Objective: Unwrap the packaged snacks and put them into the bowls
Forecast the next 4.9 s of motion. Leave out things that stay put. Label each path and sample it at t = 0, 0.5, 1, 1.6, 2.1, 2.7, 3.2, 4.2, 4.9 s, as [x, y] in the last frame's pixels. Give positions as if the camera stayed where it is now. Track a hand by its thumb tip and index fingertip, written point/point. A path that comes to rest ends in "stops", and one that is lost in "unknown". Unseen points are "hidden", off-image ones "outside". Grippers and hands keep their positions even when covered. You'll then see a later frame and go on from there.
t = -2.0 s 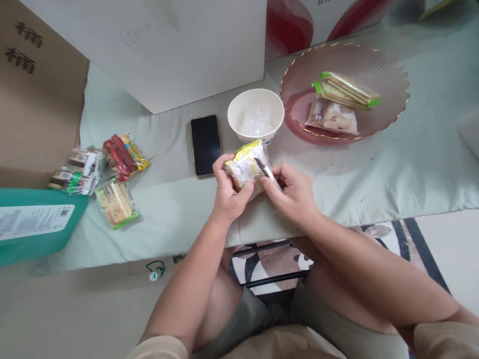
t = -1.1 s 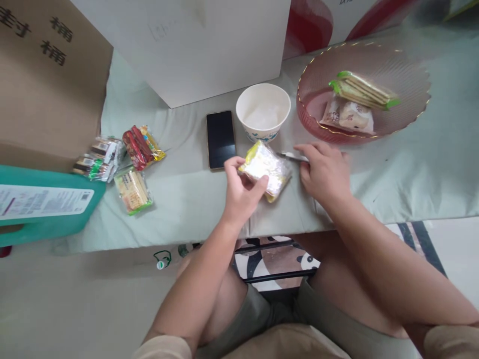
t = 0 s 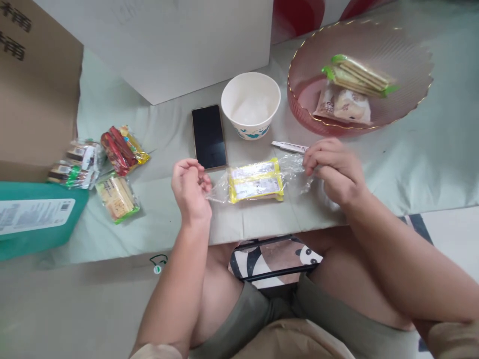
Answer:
yellow snack packets: [256, 182] [257, 183] [244, 185] [239, 186] [234, 192] [229, 192] [222, 187] [369, 48] [350, 80]
clear plastic wrap: [258, 182] [248, 186] [242, 178] [217, 185] [210, 185] [224, 193] [225, 192] [231, 193] [230, 190]
left hand: [202, 164]/[198, 165] [211, 175]/[217, 180] [185, 171]/[190, 179] [162, 174]/[162, 179] [184, 158]/[174, 156] [143, 163]/[134, 165] [188, 173]/[182, 178] [159, 186]/[154, 185] [166, 180]/[159, 166]
right hand: [312, 167]/[310, 180] [284, 173]/[275, 165] [307, 130]/[296, 128] [254, 184]/[256, 161] [251, 194]/[253, 194] [266, 250]/[250, 255] [232, 203]/[222, 175] [330, 109]/[394, 26] [241, 221]/[230, 202]

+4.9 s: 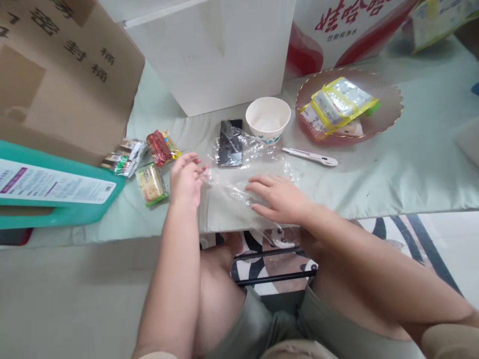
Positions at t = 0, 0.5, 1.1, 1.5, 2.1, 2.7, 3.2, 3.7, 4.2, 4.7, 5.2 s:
clear plastic wrap: [247, 179] [255, 183] [237, 179] [236, 186] [244, 185] [259, 181] [250, 206] [281, 338] [283, 317] [285, 291] [258, 186]
left hand: [199, 167]/[195, 156] [233, 189]/[225, 158] [190, 159]/[187, 163] [178, 161]/[175, 162] [196, 167]/[195, 168] [212, 158]/[213, 160] [198, 154]/[194, 159] [230, 168]/[226, 172] [227, 161]/[222, 170] [235, 158]/[234, 169] [263, 176]/[261, 172]
right hand: [254, 204]/[246, 191] [260, 207]/[249, 197] [269, 192]/[253, 191] [263, 223]/[250, 186] [291, 177]/[290, 185] [252, 208]/[246, 190] [247, 235]/[245, 238] [247, 214]/[242, 207] [306, 310]/[294, 292] [294, 257]/[280, 244] [256, 181]/[277, 140]

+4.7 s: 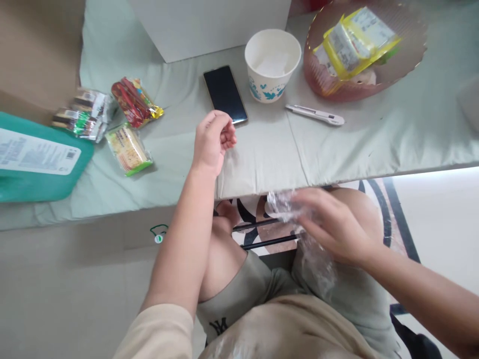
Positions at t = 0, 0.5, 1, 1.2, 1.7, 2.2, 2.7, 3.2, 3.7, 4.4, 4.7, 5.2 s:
clear plastic wrap: [303, 239] [269, 130] [260, 127] [261, 136] [264, 137] [259, 119] [255, 117] [248, 124] [260, 149] [268, 142] [271, 143] [248, 126]
left hand: [232, 109]/[230, 124] [266, 131]/[262, 129] [248, 115]/[248, 115] [241, 118]/[244, 120] [245, 120]/[234, 140] [243, 120]/[240, 127] [249, 119]/[236, 126] [229, 118]/[222, 118] [231, 119]/[226, 116] [250, 130]/[246, 117] [250, 131]/[247, 118] [226, 105]/[213, 97]
right hand: [299, 215]/[285, 203] [258, 138]/[286, 80] [259, 136]/[253, 134] [259, 135]/[261, 138] [272, 116]/[277, 129] [269, 114]/[255, 120] [259, 123]/[255, 130] [278, 106]/[271, 111] [294, 113]/[294, 108] [278, 114]/[279, 119] [294, 108]/[301, 109] [269, 119]/[269, 124]

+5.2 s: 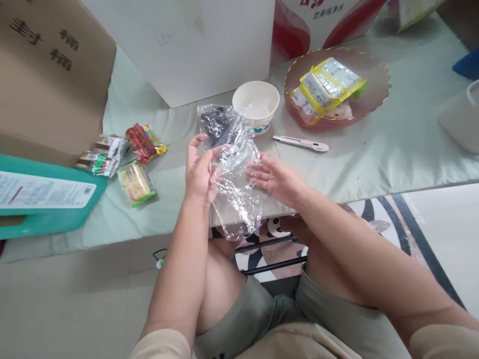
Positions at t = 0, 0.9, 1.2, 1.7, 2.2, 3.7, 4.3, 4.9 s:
clear plastic wrap: [234, 168] [246, 163] [250, 162] [253, 177] [246, 171] [247, 172] [248, 184] [250, 168]
left hand: [217, 147]/[207, 139] [224, 150]/[229, 156] [232, 163]/[232, 158] [225, 157]/[228, 164] [232, 168]/[228, 151] [224, 154]/[228, 166] [238, 177]/[238, 158] [249, 169]/[248, 164]
right hand: [255, 157]/[258, 157] [247, 172]/[250, 167] [262, 169]/[258, 155] [277, 165]/[278, 165] [261, 167]/[267, 145] [268, 152]/[265, 167] [253, 171]/[253, 166] [246, 171]/[247, 161]

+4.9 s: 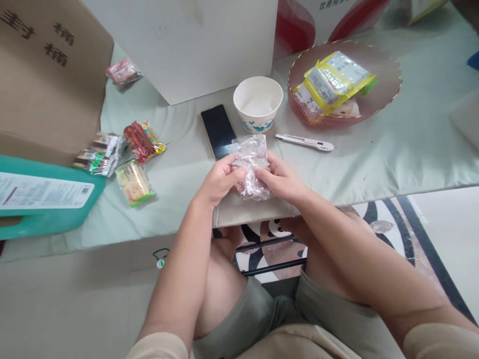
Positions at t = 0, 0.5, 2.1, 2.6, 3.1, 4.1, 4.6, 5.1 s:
white utility knife: [306, 142] [306, 142] [306, 142] hidden hidden [284, 147] [259, 158] [241, 150]
wrapped red and yellow snack sticks: [144, 141] [144, 141] [144, 141] [146, 148] [169, 146] [236, 142] [238, 143] [233, 142]
left hand: [251, 169]/[250, 163] [237, 153]/[239, 158] [207, 156]/[203, 161] [220, 165]/[212, 167] [226, 176]/[226, 185] [236, 135]/[243, 133] [251, 163]/[237, 132] [246, 164]/[232, 132]
right hand: [248, 172]/[248, 161] [260, 153]/[257, 162] [226, 95]/[222, 99] [129, 156]/[128, 135] unknown

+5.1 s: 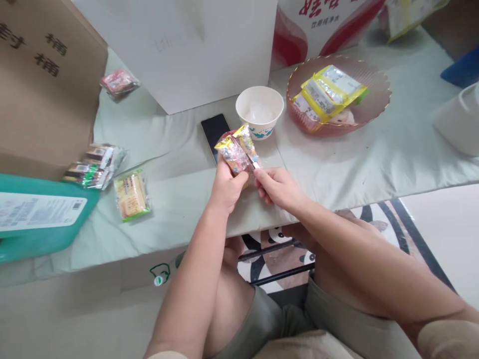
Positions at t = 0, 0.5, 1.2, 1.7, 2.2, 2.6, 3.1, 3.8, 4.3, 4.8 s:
white utility knife: [251, 160] [281, 147] [306, 155] stops
wrapped red and yellow snack sticks: [237, 151] [220, 151] [240, 176] [246, 177] [243, 178] [244, 177] [242, 188] stops
left hand: [251, 173]/[235, 141] [237, 160]/[208, 133] [232, 171]/[229, 172] [198, 171]/[199, 175] [211, 163]/[212, 164] [201, 168]/[204, 167] [205, 176]/[205, 168] [210, 183]/[213, 183] [203, 172]/[200, 170] [208, 172]/[201, 170]
right hand: [250, 168]/[257, 188] [281, 157]/[274, 148] [263, 180]/[247, 158] [304, 158]/[305, 156] [261, 179]/[256, 174] [273, 185]/[275, 192] [270, 191]/[254, 177] [253, 222]/[235, 210] [254, 229]/[248, 228] [251, 224]/[230, 210]

